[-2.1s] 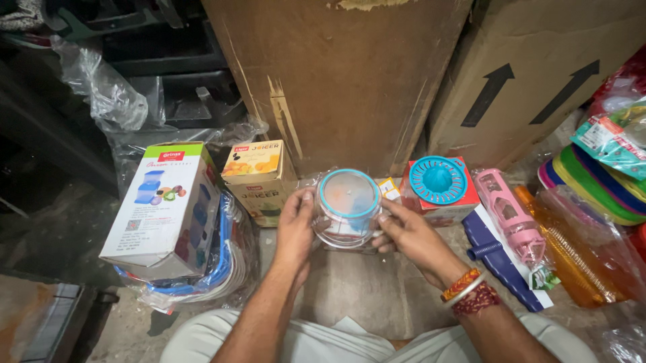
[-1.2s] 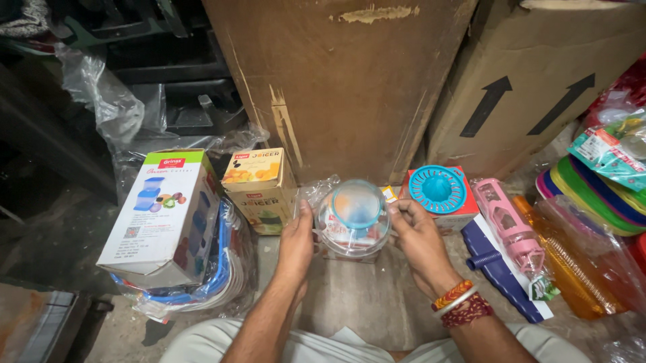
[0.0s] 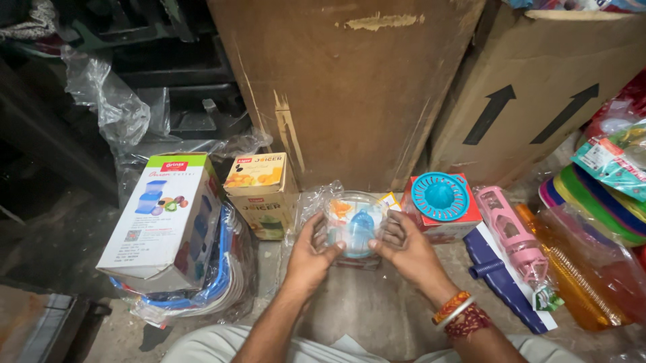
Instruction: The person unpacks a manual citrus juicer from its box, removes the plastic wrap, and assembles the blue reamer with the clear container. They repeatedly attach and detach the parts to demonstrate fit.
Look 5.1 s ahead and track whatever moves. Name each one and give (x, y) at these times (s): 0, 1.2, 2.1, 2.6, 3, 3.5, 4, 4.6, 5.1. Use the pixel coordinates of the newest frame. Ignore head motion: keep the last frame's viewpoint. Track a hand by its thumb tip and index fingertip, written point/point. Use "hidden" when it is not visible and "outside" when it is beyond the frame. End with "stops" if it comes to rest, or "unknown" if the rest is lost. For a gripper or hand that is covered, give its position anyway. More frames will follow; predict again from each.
clear juicer container: (352, 228) (352, 231) (354, 235) (344, 247) (339, 250) (342, 252) (340, 251) (344, 255) (339, 253)
blue citrus reamer: (440, 196) (430, 207) (429, 212) (343, 229) (338, 228) (336, 229) (331, 230) stops
left hand: (342, 246)/(322, 214) (347, 261)/(331, 223) (361, 268)/(317, 214) (353, 267)/(314, 215) (351, 265)/(323, 215) (352, 264)/(320, 214) stops
right hand: (371, 242)/(386, 212) (422, 218)/(441, 192) (423, 217)/(439, 194) (358, 237)/(345, 208) (358, 237)/(340, 211) (356, 235)/(337, 213) (339, 236)/(341, 212) (334, 235)/(350, 213) (333, 242)/(349, 215)

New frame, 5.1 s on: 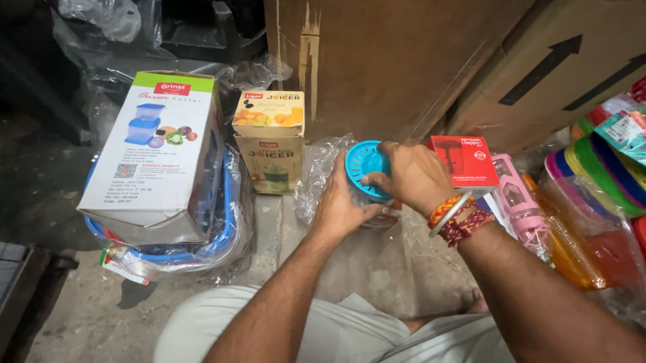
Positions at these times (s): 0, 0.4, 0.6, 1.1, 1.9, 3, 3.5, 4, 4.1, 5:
left hand: (384, 208)/(344, 148) (382, 211)/(346, 153) (381, 211)/(346, 154) (381, 212)/(348, 154) (383, 212)/(347, 155) (382, 210)/(347, 156) (382, 208)/(349, 157) (371, 180)/(344, 152) (364, 176)/(347, 155) (383, 210)/(347, 151)
right hand: (366, 183)/(383, 155) (371, 177)/(387, 150) (370, 180)/(384, 152) (378, 181)/(383, 147) (382, 188)/(377, 150) (369, 178)/(389, 156) (366, 179)/(386, 158) (399, 166)/(406, 143) (414, 159)/(412, 147) (376, 181)/(371, 157)

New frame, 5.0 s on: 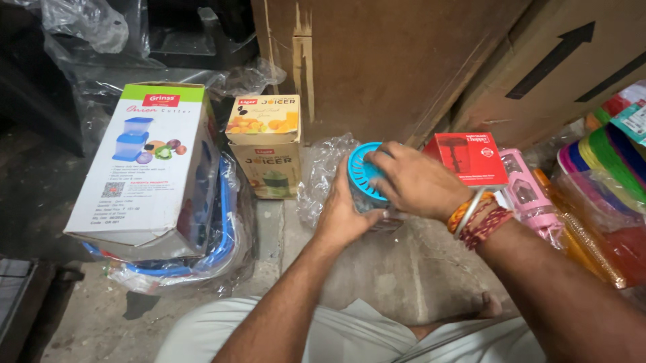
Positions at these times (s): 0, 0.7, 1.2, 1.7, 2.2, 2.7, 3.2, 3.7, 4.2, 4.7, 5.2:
clear juicer container: (367, 201) (372, 191) (370, 185) (363, 190) (357, 182) (356, 186) (356, 187) (357, 190) (356, 188) (371, 196) (403, 186)
blue citrus reamer: (372, 171) (407, 150) (382, 147) (376, 135) (388, 153) (379, 168) (381, 170) (382, 172) (379, 172) (380, 156) (412, 148)
left hand: (386, 214)/(346, 153) (358, 168)/(344, 150) (329, 166)/(349, 161) (320, 158)/(362, 153) (319, 155)/(366, 157) (325, 157)/(364, 156) (328, 156)/(364, 158) (334, 158)/(351, 154) (331, 157)/(357, 154) (320, 155)/(371, 151) (414, 211)/(366, 134)
right hand: (376, 185)/(371, 159) (412, 136)/(403, 129) (382, 141)/(379, 121) (391, 127)/(378, 110) (386, 160)/(384, 128) (378, 181)/(378, 146) (380, 187)/(379, 150) (381, 187)/(377, 152) (376, 183)/(379, 146) (406, 166)/(413, 127) (437, 175)/(426, 152)

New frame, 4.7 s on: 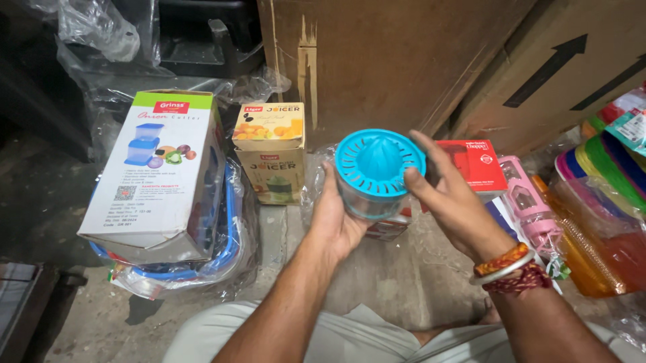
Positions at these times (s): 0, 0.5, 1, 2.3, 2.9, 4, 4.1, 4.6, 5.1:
clear juicer container: (371, 200) (402, 190) (388, 186) (398, 187) (399, 191) (407, 174) (408, 174) (405, 174) (393, 193)
blue citrus reamer: (380, 161) (411, 153) (391, 146) (399, 150) (398, 153) (408, 162) (410, 162) (406, 162) (399, 153)
left hand: (322, 161)/(371, 156) (413, 214)/(366, 140) (369, 219)/(342, 148) (373, 215)/(360, 145) (402, 219)/(368, 154) (360, 172)/(362, 154) (360, 174)/(365, 155) (357, 167)/(362, 147) (347, 167)/(351, 152)
right hand: (404, 170)/(411, 133) (435, 179)/(425, 157) (415, 229)/(436, 141) (424, 214)/(435, 148) (418, 214)/(435, 151) (446, 178)/(438, 146) (449, 182)/(443, 146) (450, 176)/(436, 148) (437, 184)/(432, 150)

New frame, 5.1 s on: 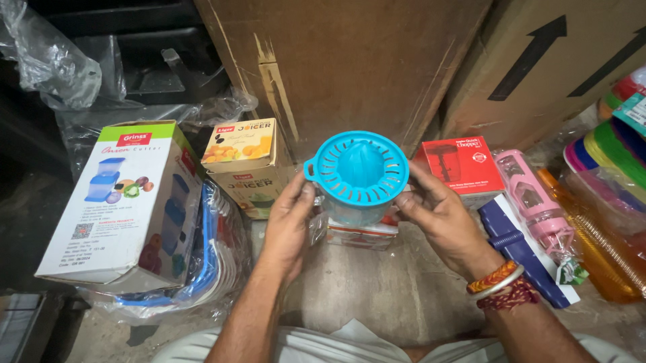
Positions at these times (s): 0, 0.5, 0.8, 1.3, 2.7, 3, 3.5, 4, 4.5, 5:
clear juicer container: (358, 209) (361, 204) (352, 194) (359, 190) (362, 150) (366, 176) (363, 188) (361, 214) (359, 212) (361, 204)
blue citrus reamer: (360, 167) (359, 162) (349, 162) (355, 177) (362, 186) (366, 178) (363, 174) (359, 174) (361, 169) (366, 163)
left hand: (308, 186)/(315, 168) (318, 189)/(310, 160) (305, 183)/(307, 166) (311, 182)/(316, 181) (311, 181)/(328, 176) (320, 186)/(329, 177) (320, 186)/(321, 172) (328, 194)/(331, 163) (330, 200)/(328, 165) (318, 187)/(324, 171)
right hand: (398, 198)/(395, 160) (407, 195)/(403, 166) (397, 200)/(391, 171) (404, 190)/(391, 174) (407, 191)/(397, 184) (410, 189)/(402, 192) (411, 188)/(401, 190) (399, 197)/(398, 205) (388, 213)/(386, 174) (387, 211)/(401, 179)

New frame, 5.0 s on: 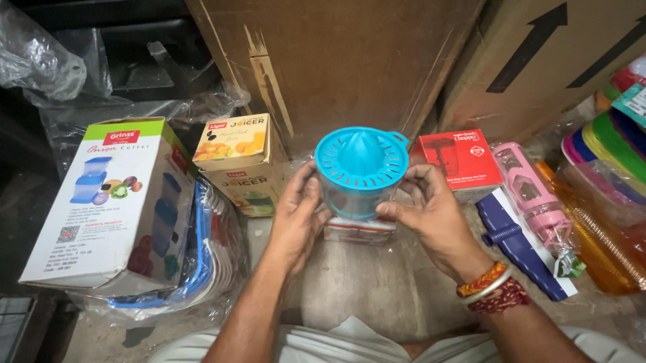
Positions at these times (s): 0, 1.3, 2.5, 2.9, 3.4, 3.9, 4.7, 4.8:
clear juicer container: (356, 199) (377, 180) (350, 188) (349, 204) (350, 207) (337, 196) (346, 206) (348, 210)
blue citrus reamer: (361, 157) (406, 154) (385, 174) (356, 194) (363, 200) (371, 193) (357, 199) (363, 199)
clear plastic wrap: (299, 166) (299, 166) (314, 178) (284, 214) (295, 203) (280, 215) stops
left hand: (312, 182)/(318, 166) (303, 200)/(287, 184) (314, 194)/(326, 183) (304, 179)/(346, 175) (314, 182)/(353, 179) (303, 182)/(345, 174) (307, 183)/(344, 176) (310, 184)/(346, 178)
right hand: (383, 206)/(397, 173) (434, 166)/(412, 165) (412, 169)/(402, 165) (374, 197)/(397, 149) (352, 229)/(364, 177) (387, 198)/(385, 165) (379, 195)/(381, 180) (388, 184)/(389, 165)

